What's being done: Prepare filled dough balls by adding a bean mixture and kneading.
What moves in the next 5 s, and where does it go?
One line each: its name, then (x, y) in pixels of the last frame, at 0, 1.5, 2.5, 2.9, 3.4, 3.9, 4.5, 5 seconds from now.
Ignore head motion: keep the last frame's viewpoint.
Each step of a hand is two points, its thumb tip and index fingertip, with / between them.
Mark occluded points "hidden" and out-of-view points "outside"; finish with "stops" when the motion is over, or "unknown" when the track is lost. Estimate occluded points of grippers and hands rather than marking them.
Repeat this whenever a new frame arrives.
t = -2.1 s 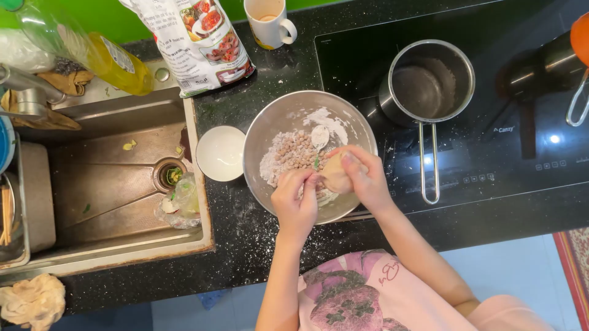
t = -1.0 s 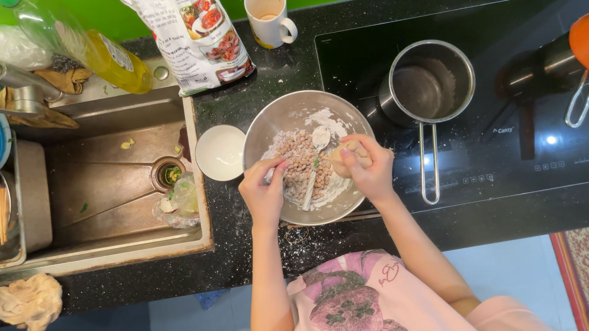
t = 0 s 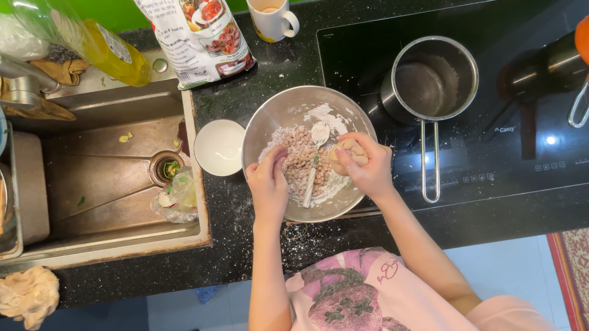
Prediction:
beige dough lump: (347, 156) (345, 157) (344, 156) (327, 163) (307, 189) (313, 177) (303, 179) (303, 178)
left hand: (279, 159)/(283, 147) (268, 169)/(269, 140) (273, 160)/(271, 148) (304, 160)/(316, 141) (289, 182)/(295, 160) (300, 158)/(300, 150) (286, 151)/(295, 158) (287, 151)/(294, 155)
right hand: (338, 149)/(340, 140) (336, 149)/(339, 140) (356, 141)/(341, 140) (346, 175)/(329, 142) (325, 196)/(317, 171) (325, 167)/(325, 161) (313, 182)/(311, 164) (322, 166)/(321, 163)

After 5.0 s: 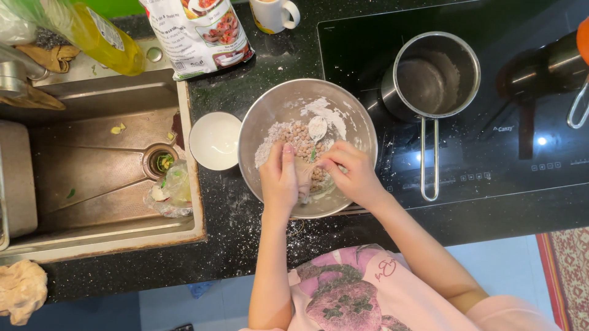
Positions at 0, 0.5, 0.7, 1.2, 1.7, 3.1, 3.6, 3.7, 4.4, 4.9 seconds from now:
beige dough lump: (303, 175) (296, 171) (295, 171) (295, 170) (301, 170) (299, 179) (291, 176) (290, 175) (292, 174) (308, 179)
left hand: (287, 146)/(294, 151) (280, 146)/(288, 152) (278, 145)/(287, 152) (279, 146)/(288, 152) (286, 144)/(287, 140) (286, 151)/(286, 150) (277, 149)/(277, 149) (275, 148)/(274, 148) (270, 149)/(278, 148) (295, 151)/(303, 173)
right hand: (322, 163)/(322, 160) (335, 154)/(340, 151) (338, 146)/(336, 141) (324, 151)/(335, 147) (328, 165)/(322, 142) (341, 150)/(341, 140) (339, 147)/(333, 138) (338, 148)/(331, 145) (305, 156)/(298, 148) (315, 159)/(317, 157)

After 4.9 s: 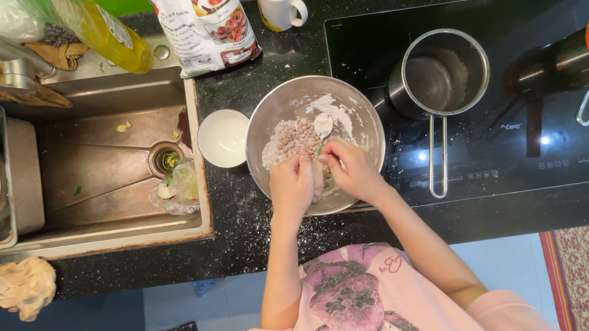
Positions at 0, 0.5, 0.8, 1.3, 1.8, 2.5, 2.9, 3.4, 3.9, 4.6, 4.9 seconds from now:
beige dough lump: (317, 177) (300, 180) (299, 176) (302, 176) (301, 174) (300, 174) (308, 180) (323, 178) (296, 178) (289, 169) (289, 169)
left hand: (304, 149)/(312, 171) (288, 155)/(293, 162) (288, 151)/(290, 159) (291, 151)/(292, 157) (289, 151)/(292, 154) (288, 152)/(293, 159) (294, 152)/(309, 162) (309, 149)/(330, 161) (279, 150)/(305, 160) (273, 147)/(289, 153) (276, 147)/(289, 152)
right hand: (324, 158)/(326, 155) (350, 133)/(346, 118) (341, 143)/(343, 141) (336, 147)/(342, 143) (341, 139)/(341, 137) (335, 149)/(336, 115) (327, 170)/(320, 151) (335, 167)/(333, 161) (370, 124)/(369, 120) (351, 131)/(343, 126) (355, 130)/(356, 144)

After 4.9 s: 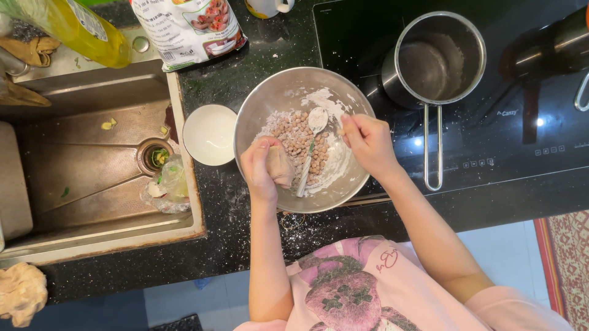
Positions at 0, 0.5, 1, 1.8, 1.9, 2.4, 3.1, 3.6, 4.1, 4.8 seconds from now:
beige dough lump: (279, 166) (294, 175) (303, 174) (265, 169) (266, 169) (268, 168) (269, 168) (284, 170) (311, 185) (312, 188)
left hand: (263, 144)/(278, 148) (296, 150)/(298, 150) (326, 166)/(323, 151) (270, 150)/(267, 149) (271, 150)/(268, 149) (279, 150)/(275, 149) (279, 150)/(274, 149) (297, 154)/(295, 152) (321, 166)/(324, 164) (318, 168)/(317, 145)
right hand: (345, 123)/(347, 137) (336, 133)/(328, 131) (330, 155)/(326, 156) (344, 134)/(337, 133) (345, 130)/(341, 140) (335, 138)/(335, 138) (333, 145)/(323, 135) (323, 154)/(318, 131) (329, 167)/(329, 158) (325, 173)/(321, 162)

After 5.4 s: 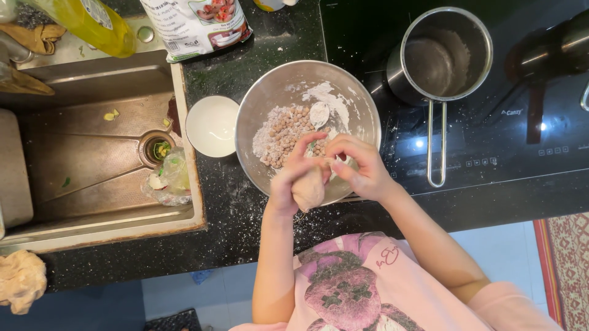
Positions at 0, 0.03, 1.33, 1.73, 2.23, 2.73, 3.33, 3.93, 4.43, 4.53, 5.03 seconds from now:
beige dough lump: (308, 188) (310, 187) (319, 183) (310, 176) (309, 174) (304, 172) (302, 170) (299, 170) stops
left hand: (304, 162)/(323, 134) (300, 161)/(320, 133) (311, 155)/(304, 135) (301, 149)/(292, 129) (301, 148)/(290, 130) (294, 148)/(288, 131) (291, 146)/(288, 130) (286, 144)/(285, 130) stops
right hand: (332, 167)/(328, 159) (331, 170)/(326, 158) (331, 158)/(334, 155) (330, 152)/(326, 140) (327, 150)/(321, 142) (336, 134)/(334, 130) (343, 132)/(335, 121) (342, 131)/(333, 117) (330, 145)/(340, 141) (335, 140)/(336, 136) (331, 149)/(337, 133)

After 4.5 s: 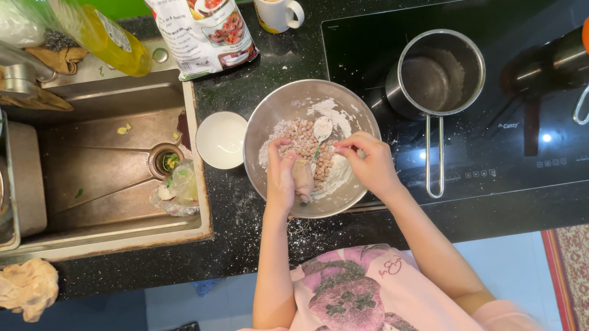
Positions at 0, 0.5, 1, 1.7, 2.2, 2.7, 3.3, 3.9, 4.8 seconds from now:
beige dough lump: (302, 178) (300, 177) (299, 179) (309, 183) (304, 184) (310, 178) (284, 169) stops
left hand: (289, 155)/(288, 142) (288, 156)/(289, 142) (284, 157)/(286, 143) (295, 157)/(303, 146) (293, 155)/(302, 146) (301, 154)/(310, 146) (266, 146)/(282, 135) (268, 146)/(283, 136) (269, 144)/(286, 135)
right hand: (338, 151)/(339, 147) (334, 159)/(340, 144) (337, 135)/(328, 128) (327, 153)/(323, 153) (322, 176)/(311, 158) (321, 159)/(322, 153) (354, 129)/(349, 142) (337, 142)/(336, 141) (336, 136)/(330, 123)

